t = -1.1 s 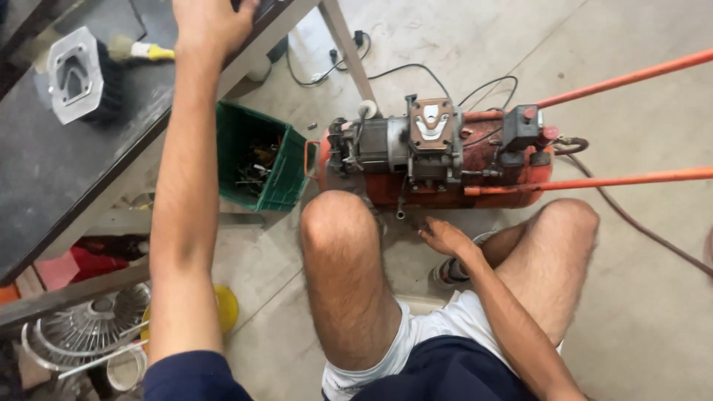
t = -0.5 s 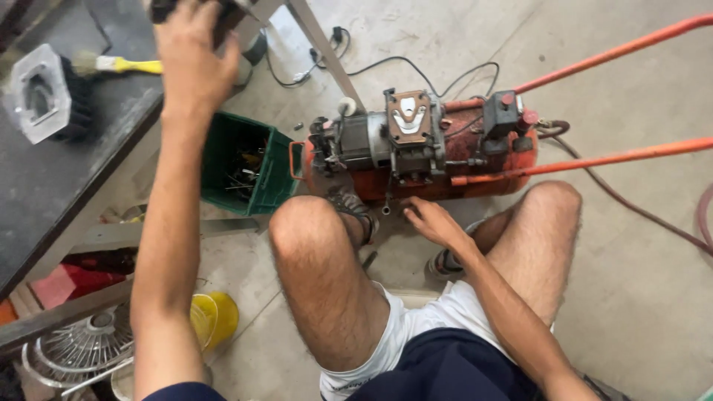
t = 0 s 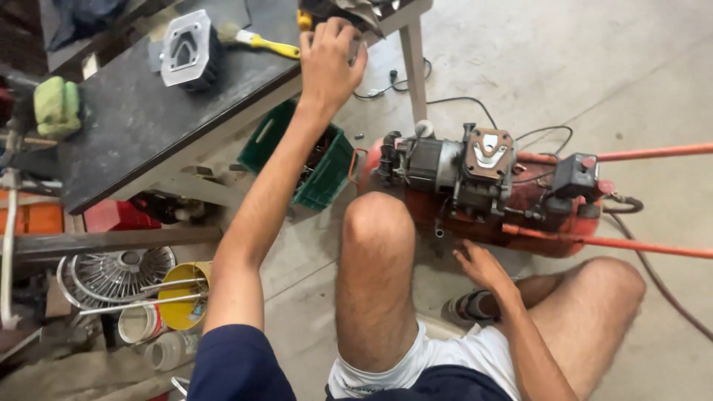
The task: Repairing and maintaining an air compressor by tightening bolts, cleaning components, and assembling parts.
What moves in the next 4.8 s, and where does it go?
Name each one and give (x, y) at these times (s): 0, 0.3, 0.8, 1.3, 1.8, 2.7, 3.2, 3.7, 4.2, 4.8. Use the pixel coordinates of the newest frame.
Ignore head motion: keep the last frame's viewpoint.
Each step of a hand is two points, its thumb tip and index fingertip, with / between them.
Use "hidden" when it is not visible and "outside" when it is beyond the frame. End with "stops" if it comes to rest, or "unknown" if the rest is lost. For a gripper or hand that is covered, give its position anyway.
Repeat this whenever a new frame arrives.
gray metal compressor cylinder head: (189, 50) (189, 50) (189, 50) (201, 52) (270, 154) (489, 263) (487, 258) (494, 260) (491, 258) (481, 248)
left hand: (360, 45)/(354, 35) (326, 68)/(306, 34) (318, 78)/(293, 46) (230, 56)/(184, 59) (314, 193)/(239, 162) (513, 334)/(433, 243) (507, 324)/(431, 238) (507, 328)/(435, 241) (504, 329)/(433, 241) (505, 312)/(428, 231)
right hand: (458, 255)/(461, 247) (457, 263)/(462, 255) (457, 261)/(460, 256) (457, 263)/(460, 258) (458, 253)/(465, 244) (562, 277)/(512, 247) (566, 272)/(528, 237) (572, 279)/(538, 242) (565, 273)/(533, 235) (545, 258)/(510, 223)

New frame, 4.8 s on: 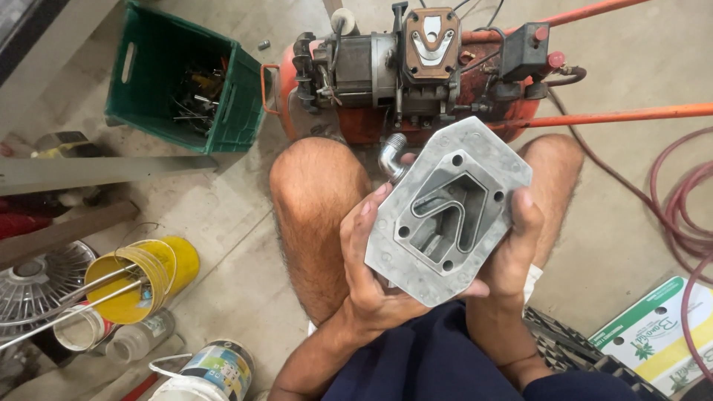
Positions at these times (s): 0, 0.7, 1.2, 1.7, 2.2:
gray metal compressor cylinder head: (447, 212) (443, 210) (453, 219) (458, 217) (463, 220)
left hand: (484, 279)/(369, 201) (485, 274)/(369, 201) (481, 284)/(386, 224) (482, 287)/(379, 209) (486, 288)/(388, 213)
right hand: (524, 196)/(471, 148) (520, 192)/(476, 156) (524, 199)/(480, 161) (522, 225)/(495, 182) (512, 241)/(488, 187)

